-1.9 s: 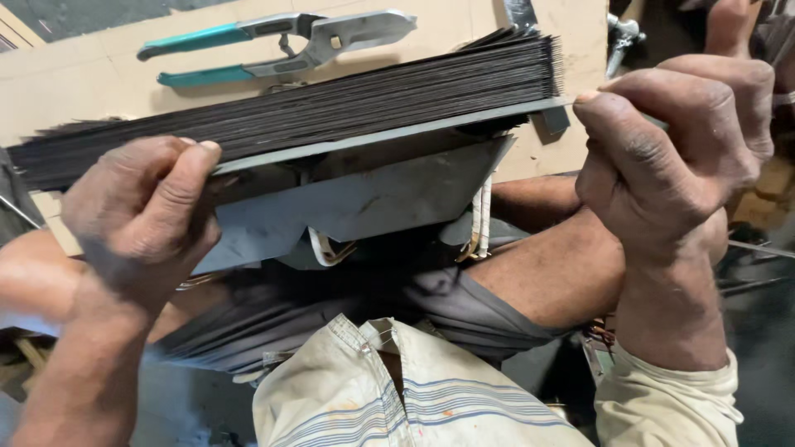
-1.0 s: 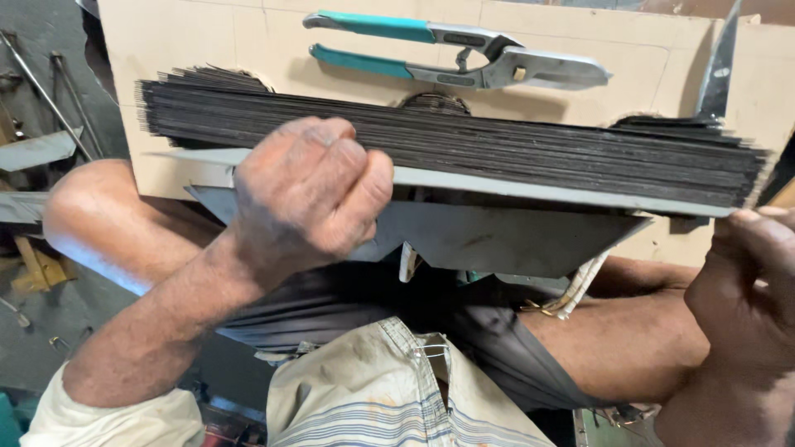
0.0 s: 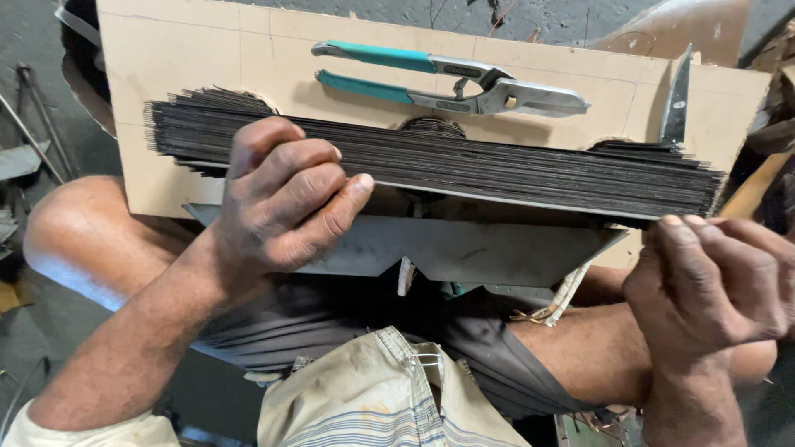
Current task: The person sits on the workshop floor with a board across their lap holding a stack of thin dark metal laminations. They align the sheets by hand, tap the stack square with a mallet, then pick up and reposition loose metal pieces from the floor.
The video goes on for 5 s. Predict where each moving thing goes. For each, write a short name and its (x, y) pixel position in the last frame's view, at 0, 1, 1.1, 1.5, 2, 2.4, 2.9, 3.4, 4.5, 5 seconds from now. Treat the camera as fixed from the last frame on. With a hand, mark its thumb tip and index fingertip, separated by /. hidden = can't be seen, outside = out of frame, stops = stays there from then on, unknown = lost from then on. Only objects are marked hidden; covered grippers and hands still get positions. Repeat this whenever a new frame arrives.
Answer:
grey notched metal lamination sheet: (414, 238) (408, 222) (411, 220) (412, 218) (417, 232) (445, 235) (350, 180) (342, 170) (346, 180) (375, 196)
left hand: (357, 184)/(371, 185) (377, 269)/(375, 210) (379, 265)/(372, 214) (381, 263)/(371, 221) (373, 291)/(360, 225) (223, 214)/(196, 201) (192, 194)/(80, 138) (223, 189)/(127, 138) (88, 160)/(120, 137) (56, 162)/(109, 160)
right hand: (669, 238)/(663, 224) (433, 273)/(444, 218) (437, 269)/(449, 217) (436, 271)/(444, 216) (440, 272)/(455, 225) (473, 241)/(475, 223) (288, 168)/(270, 144) (275, 160)/(251, 127) (446, 207)/(436, 171) (497, 223)/(501, 195)

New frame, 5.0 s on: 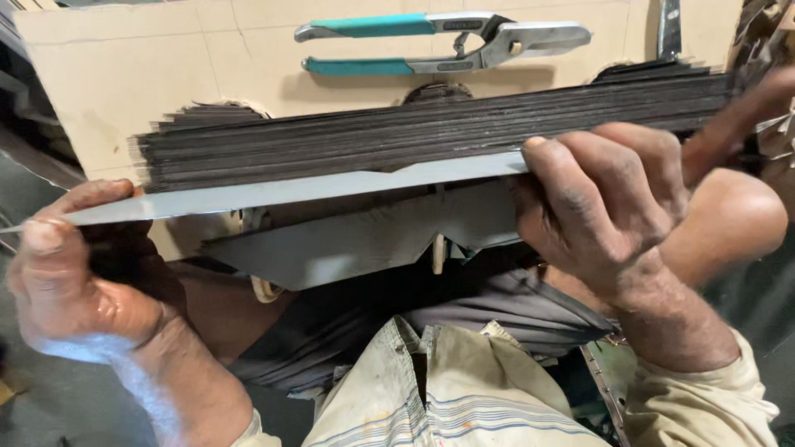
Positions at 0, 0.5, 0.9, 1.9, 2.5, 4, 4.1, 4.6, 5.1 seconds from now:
grey notched metal lamination sheet: (397, 179) (422, 170) (430, 175) (440, 168) hidden hidden hidden hidden hidden
grey notched metal lamination sheet: (429, 217) (429, 217) (429, 217) (429, 217) (429, 217) (430, 204) (430, 198) (469, 164) (491, 169)
left hand: (62, 228)/(112, 212) (149, 198)/(125, 193) (142, 199)/(125, 197) (213, 192)/(106, 149) (412, 283)/(388, 222) (355, 223)/(377, 189) (409, 221)/(423, 187) (613, 152)/(686, 110) (649, 162)/(696, 112)
right hand: (531, 174)/(537, 144) (530, 151)/(556, 138) (514, 161)/(527, 154) (554, 180)/(549, 158) (466, 250)/(466, 212) (622, 191)/(638, 179) (622, 196)/(641, 189) (650, 160)/(685, 140) (652, 157)/(671, 143)

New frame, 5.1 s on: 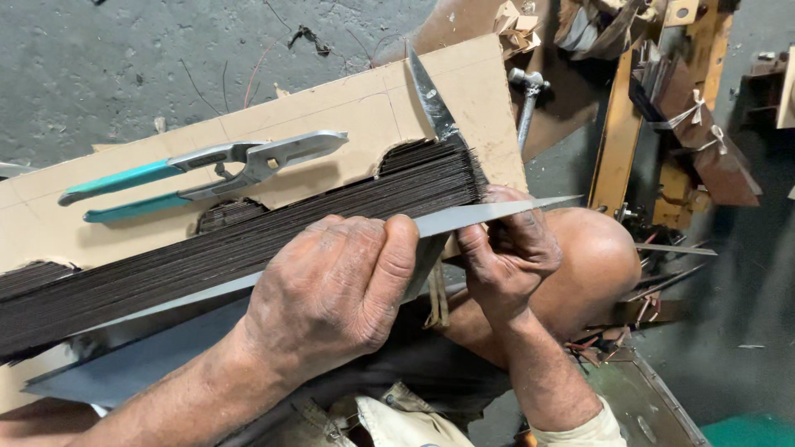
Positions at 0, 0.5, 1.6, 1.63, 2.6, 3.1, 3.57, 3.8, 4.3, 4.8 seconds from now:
grey notched metal lamination sheet: (323, 258) (326, 257) (299, 276) (287, 282) (234, 279) (240, 278) (233, 278) (238, 275) stops
left hand: (393, 258)/(403, 213) (408, 253)/(419, 211) (238, 281)/(252, 255) (225, 287)/(233, 266) (156, 299)/(151, 301) (152, 308)/(141, 310) (141, 305)/(142, 307) (151, 291)/(149, 303) (155, 296)/(154, 296) (156, 300)/(145, 299)
right hand: (470, 220)/(485, 202) (467, 220)/(481, 204) (501, 251)/(520, 247) (499, 244)/(512, 243) (472, 213)/(462, 212) (476, 210)/(469, 207) (460, 211)/(467, 209) (457, 206)/(467, 209) (471, 213)/(479, 204) (469, 213)/(476, 204)

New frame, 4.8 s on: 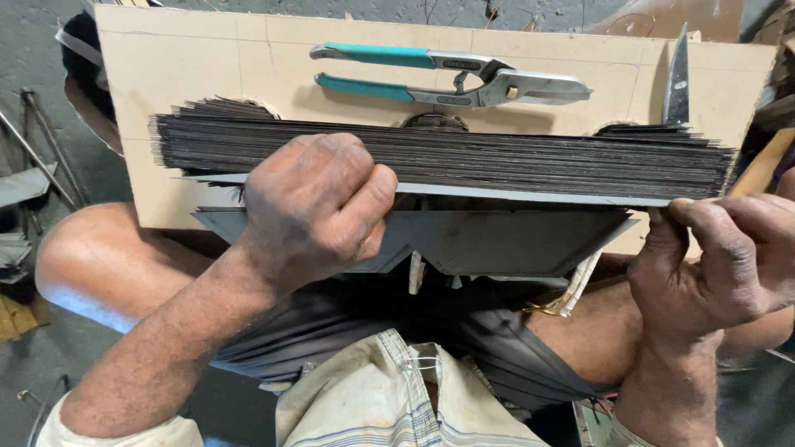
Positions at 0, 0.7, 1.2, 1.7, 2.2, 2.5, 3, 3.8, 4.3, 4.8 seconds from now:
grey notched metal lamination sheet: (419, 230) (419, 230) (419, 230) (419, 230) (419, 230) (419, 230) (419, 230) (421, 237) (436, 237) (356, 178)
left hand: (372, 181)/(377, 174) (377, 184)/(377, 175) (354, 174)/(376, 171) (378, 169)/(404, 154) (332, 188)/(353, 180) (326, 188)/(354, 180) (394, 241)/(381, 222) (359, 292)/(329, 221) (255, 236)/(226, 219) (239, 214)/(135, 168)
right hand: (661, 216)/(680, 210) (660, 218)/(681, 212) (658, 220)/(682, 210) (665, 208)/(669, 207) (647, 203)/(636, 196) (644, 217)/(629, 212) (466, 288)/(476, 264) (457, 286)/(469, 251) (420, 256)/(395, 236) (280, 183)/(247, 154)

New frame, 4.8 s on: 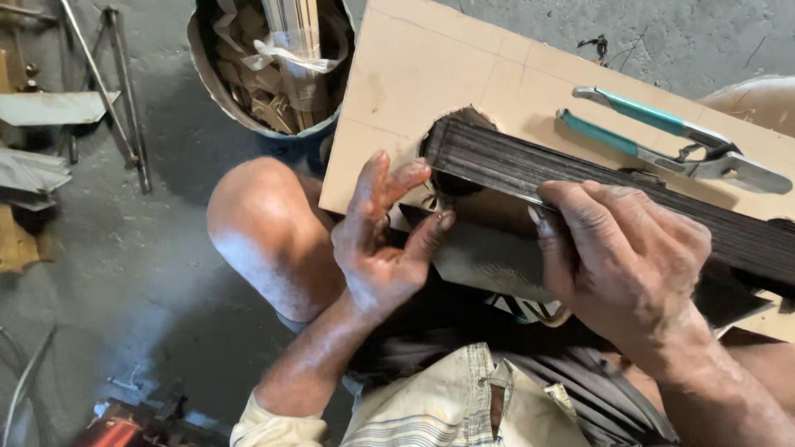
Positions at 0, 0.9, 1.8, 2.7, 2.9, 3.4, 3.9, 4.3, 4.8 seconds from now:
grey notched metal lamination sheet: (584, 219) (575, 217) (586, 235) (609, 237) (620, 238) (624, 242) (633, 237) hidden hidden
grey notched metal lamination sheet: (522, 267) (522, 267) (522, 267) (522, 267) (522, 267) (522, 267) (522, 267) (522, 267) (524, 241)
left hand: (446, 222)/(380, 157) (451, 223)/(403, 167) (387, 168)/(397, 153) (416, 183)/(385, 160) (422, 177)/(389, 146) (441, 187)/(391, 113) (470, 197)/(506, 197) (496, 201)/(523, 193) (522, 292)/(525, 242)
right hand: (550, 214)/(556, 185) (530, 210)/(529, 179) (657, 259)/(694, 255) (688, 270)/(717, 258) (724, 287)/(722, 275) (703, 305)/(700, 281) (740, 290)/(733, 280) (713, 298)/(716, 295) (586, 309)/(624, 275)

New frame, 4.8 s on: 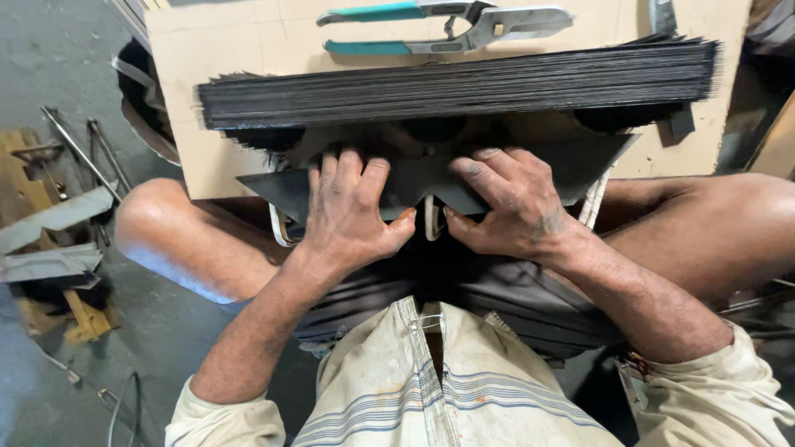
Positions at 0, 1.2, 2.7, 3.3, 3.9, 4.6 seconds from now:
grey notched metal lamination sheet: (429, 176) (425, 170) (435, 179) (441, 188) (433, 186) (432, 165)
left hand: (403, 217)/(379, 170) (402, 215)/(397, 154) (424, 247)/(414, 152) (395, 194)/(385, 171) (379, 193)/(375, 161) (512, 144)/(576, 109)
right hand: (452, 211)/(456, 163) (464, 230)/(477, 162) (465, 223)/(461, 153) (564, 180)/(563, 160) (616, 182)/(636, 177) (655, 149)/(699, 132)

